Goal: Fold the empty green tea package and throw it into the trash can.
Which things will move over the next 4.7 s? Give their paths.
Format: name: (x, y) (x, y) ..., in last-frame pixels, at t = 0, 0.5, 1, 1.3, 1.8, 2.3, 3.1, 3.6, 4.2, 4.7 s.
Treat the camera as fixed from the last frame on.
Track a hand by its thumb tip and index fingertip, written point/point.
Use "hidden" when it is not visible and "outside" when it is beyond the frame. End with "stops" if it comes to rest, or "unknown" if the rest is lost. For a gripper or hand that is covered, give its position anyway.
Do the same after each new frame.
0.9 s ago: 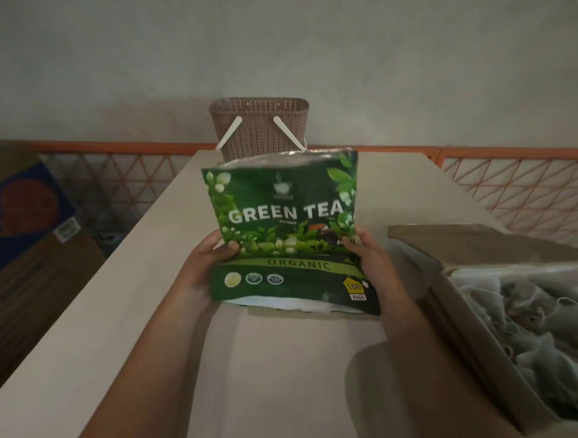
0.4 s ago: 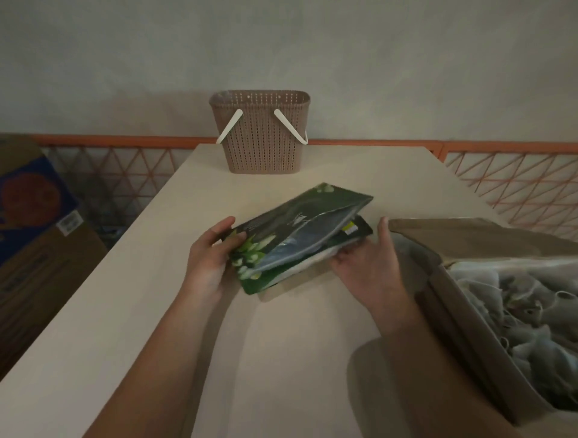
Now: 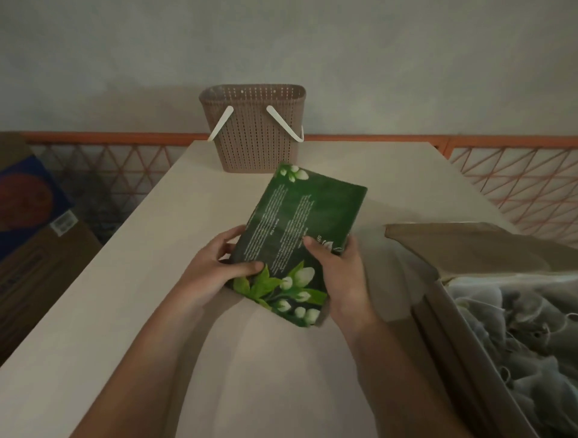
green tea package: (296, 244) (278, 214) (477, 47) outside outside outside outside outside outside (557, 436)
left hand: (261, 263)/(252, 229) (244, 212)/(248, 210) (346, 123)/(359, 113) outside outside outside outside outside (566, 405)/(541, 392) (535, 399)/(515, 388)
right hand: (303, 241)/(318, 226) (316, 222)/(308, 203) (520, 88)/(493, 72) outside outside outside outside outside outside (547, 425)/(537, 414)

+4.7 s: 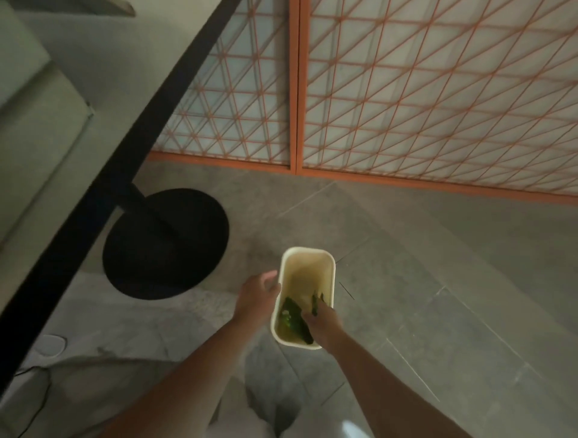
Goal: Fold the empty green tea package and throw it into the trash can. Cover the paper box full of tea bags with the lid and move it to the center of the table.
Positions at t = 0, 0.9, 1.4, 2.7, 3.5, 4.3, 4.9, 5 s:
brown lidded paper box of tea bags: (34, 126) (34, 126) (34, 126) outside outside outside outside outside

